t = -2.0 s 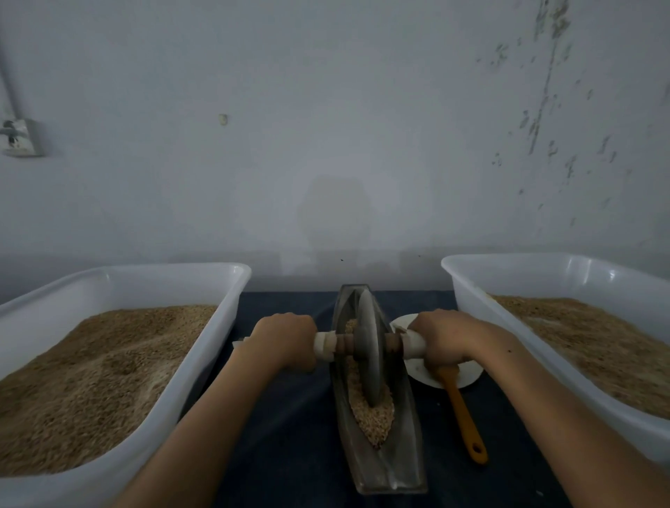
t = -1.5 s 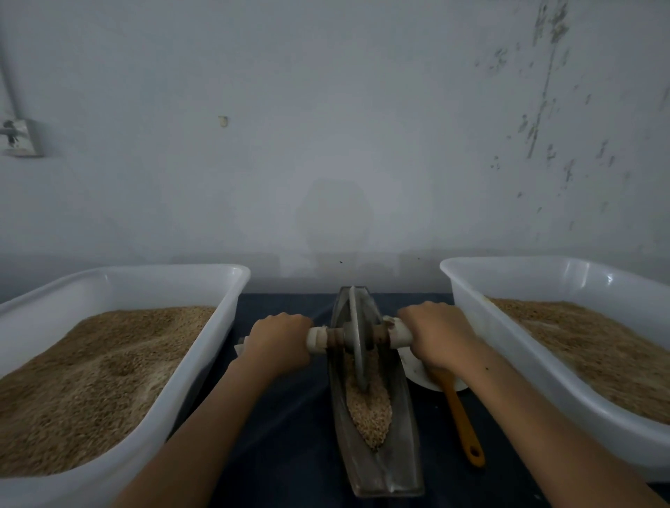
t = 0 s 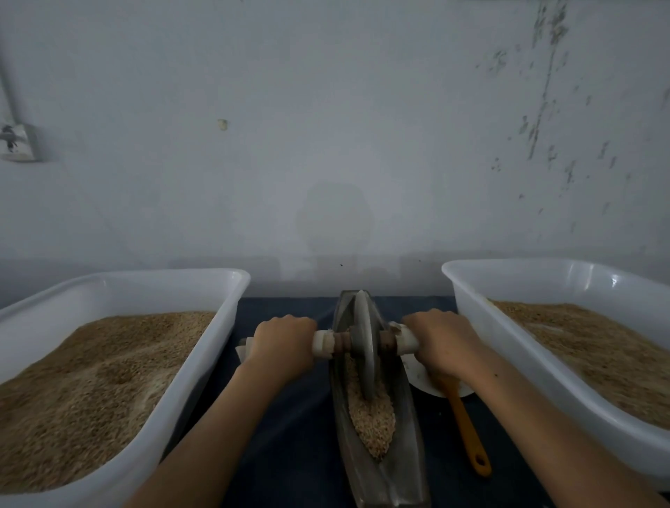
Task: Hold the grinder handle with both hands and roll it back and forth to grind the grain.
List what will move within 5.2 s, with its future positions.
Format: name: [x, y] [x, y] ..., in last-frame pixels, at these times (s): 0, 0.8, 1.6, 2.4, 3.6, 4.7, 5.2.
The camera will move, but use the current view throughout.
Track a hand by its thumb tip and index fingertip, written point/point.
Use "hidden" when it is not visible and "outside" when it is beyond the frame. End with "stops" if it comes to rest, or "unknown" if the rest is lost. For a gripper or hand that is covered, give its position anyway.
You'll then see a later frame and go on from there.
left hand: [311, 344]/[310, 334] [313, 340]/[312, 332] [312, 342]/[311, 333] [311, 345]/[310, 333] [308, 362]/[309, 345] [310, 351]/[310, 339] [308, 353]/[308, 341]
right hand: [415, 343]/[407, 340] [413, 341]/[405, 339] [413, 338]/[405, 336] [415, 341]/[405, 338] [419, 357]/[408, 345] [416, 345]/[405, 339] [414, 341]/[404, 337]

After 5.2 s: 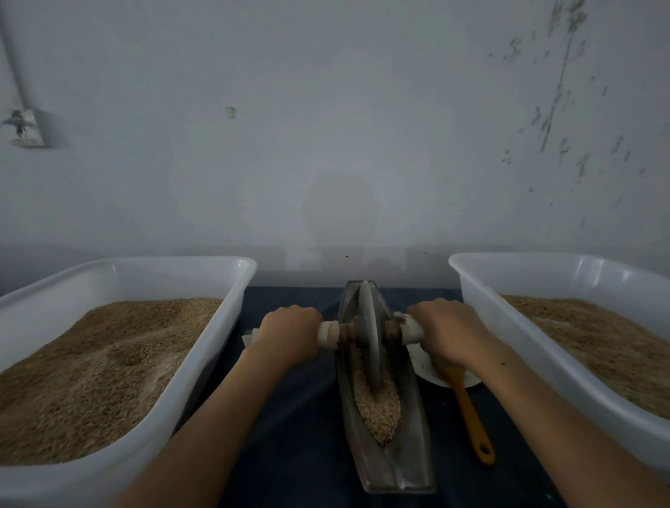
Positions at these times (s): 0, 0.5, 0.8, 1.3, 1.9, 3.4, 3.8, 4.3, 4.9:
left hand: [313, 341]/[314, 329] [314, 363]/[315, 344] [316, 333]/[315, 326] [313, 361]/[312, 345] [311, 366]/[313, 351] [315, 358]/[317, 340] [321, 327]/[319, 315] [319, 342]/[319, 330] [316, 357]/[319, 341]
right hand: [420, 332]/[410, 327] [428, 357]/[419, 346] [418, 326]/[408, 324] [426, 346]/[411, 331] [425, 348]/[412, 336] [430, 360]/[418, 346] [421, 335]/[410, 332] [428, 356]/[419, 344] [435, 365]/[425, 354]

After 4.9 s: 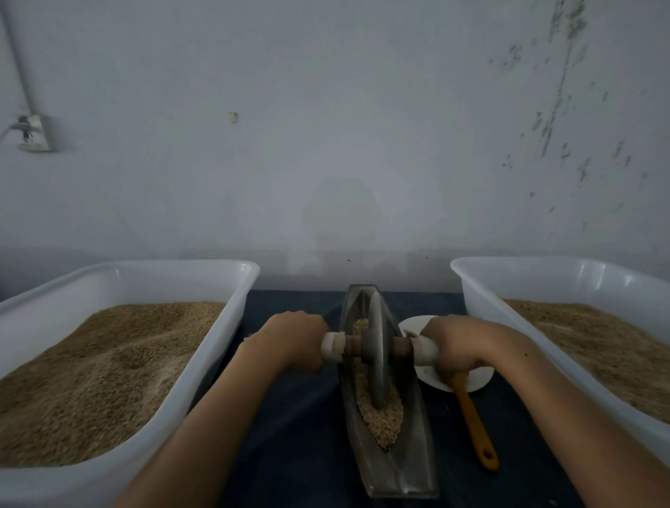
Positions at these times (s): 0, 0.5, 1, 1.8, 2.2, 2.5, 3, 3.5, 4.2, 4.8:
metal grinding wheel with handles: [378, 348] [369, 336] [372, 334] [372, 333] [376, 347] [373, 333] [375, 346] [374, 338] [373, 335] [372, 333]
left hand: [318, 361]/[322, 344] [319, 349]/[321, 335] [321, 337]/[319, 329] [322, 335]/[322, 327] [318, 366]/[321, 349] [324, 337]/[322, 326] [321, 359]/[321, 346] [321, 344]/[320, 333] [321, 340]/[319, 331] [322, 334]/[321, 326]
right hand: [438, 370]/[427, 358] [424, 335]/[413, 327] [424, 333]/[416, 330] [424, 338]/[413, 328] [434, 365]/[426, 355] [425, 335]/[415, 332] [434, 361]/[424, 353] [431, 348]/[420, 341] [426, 339]/[416, 333] [425, 337]/[417, 332]

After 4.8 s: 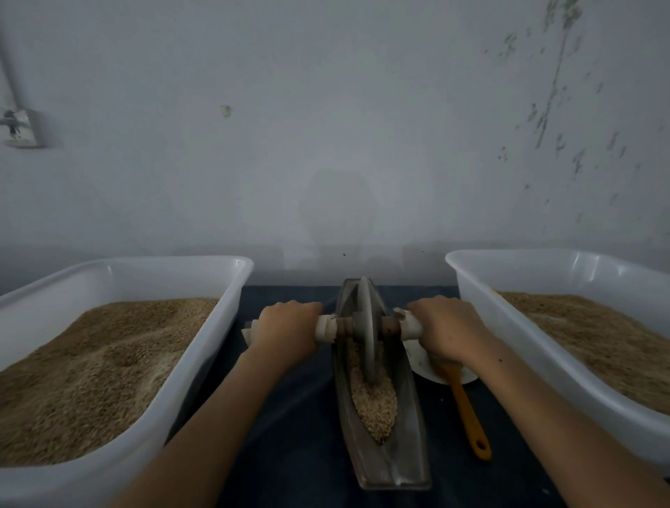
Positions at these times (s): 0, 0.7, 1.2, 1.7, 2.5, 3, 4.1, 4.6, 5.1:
metal grinding wheel with handles: [366, 327] [369, 340] [365, 328] [371, 338] [366, 340] [365, 329] [368, 334] [362, 326] [370, 342]
left hand: [317, 329]/[315, 321] [312, 362]/[316, 344] [314, 336]/[314, 326] [314, 352]/[314, 337] [312, 362]/[314, 347] [317, 333]/[316, 325] [314, 344]/[315, 328] [315, 334]/[313, 327] [310, 362]/[311, 344]
right hand: [420, 330]/[411, 326] [431, 358]/[418, 345] [418, 330]/[408, 323] [427, 355]/[418, 345] [427, 353]/[415, 340] [419, 327]/[411, 323] [429, 348]/[417, 337] [418, 323]/[408, 318] [431, 360]/[419, 347]

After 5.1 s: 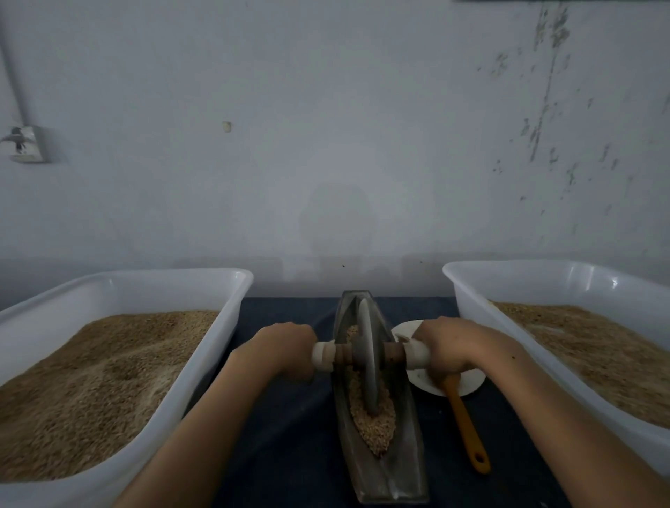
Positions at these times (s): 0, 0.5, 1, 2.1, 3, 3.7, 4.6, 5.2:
metal grinding wheel with handles: [368, 354] [366, 337] [370, 354] [369, 351] [367, 353] [368, 352] [364, 353] [364, 342]
left hand: [309, 374]/[310, 356] [317, 335]/[314, 327] [311, 376]/[311, 356] [311, 366]/[309, 349] [309, 372]/[309, 357] [311, 371]/[311, 352] [306, 380]/[306, 369] [311, 355]/[312, 341]
right hand: [430, 372]/[417, 358] [416, 333]/[408, 331] [434, 376]/[423, 362] [423, 366]/[415, 356] [425, 365]/[413, 354] [425, 369]/[413, 355] [422, 358]/[410, 348] [414, 337]/[403, 332]

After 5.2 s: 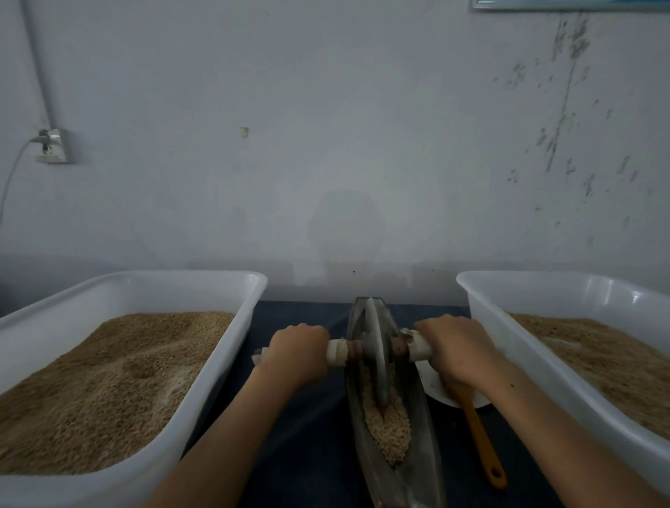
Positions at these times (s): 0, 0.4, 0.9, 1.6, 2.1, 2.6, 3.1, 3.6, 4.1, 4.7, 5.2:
metal grinding wheel with handles: [377, 350] [382, 363] [378, 349] [380, 352] [379, 363] [376, 348] [384, 363] [376, 349] [382, 362] [379, 359] [375, 347]
left hand: [324, 361]/[324, 346] [321, 386]/[322, 369] [325, 357]/[324, 346] [325, 361]/[323, 347] [319, 381]/[319, 363] [327, 356]/[326, 344] [325, 378]/[321, 357] [328, 353]/[327, 341] [325, 379]/[322, 363] [323, 375]/[323, 358] [324, 358]/[323, 348]
right hand: [428, 347]/[417, 340] [438, 381]/[426, 366] [427, 348]/[419, 346] [430, 355]/[419, 352] [435, 378]/[421, 357] [425, 346]/[415, 342] [440, 386]/[425, 366] [424, 343]/[415, 339] [436, 380]/[423, 363] [435, 373]/[422, 355] [423, 346]/[414, 338]

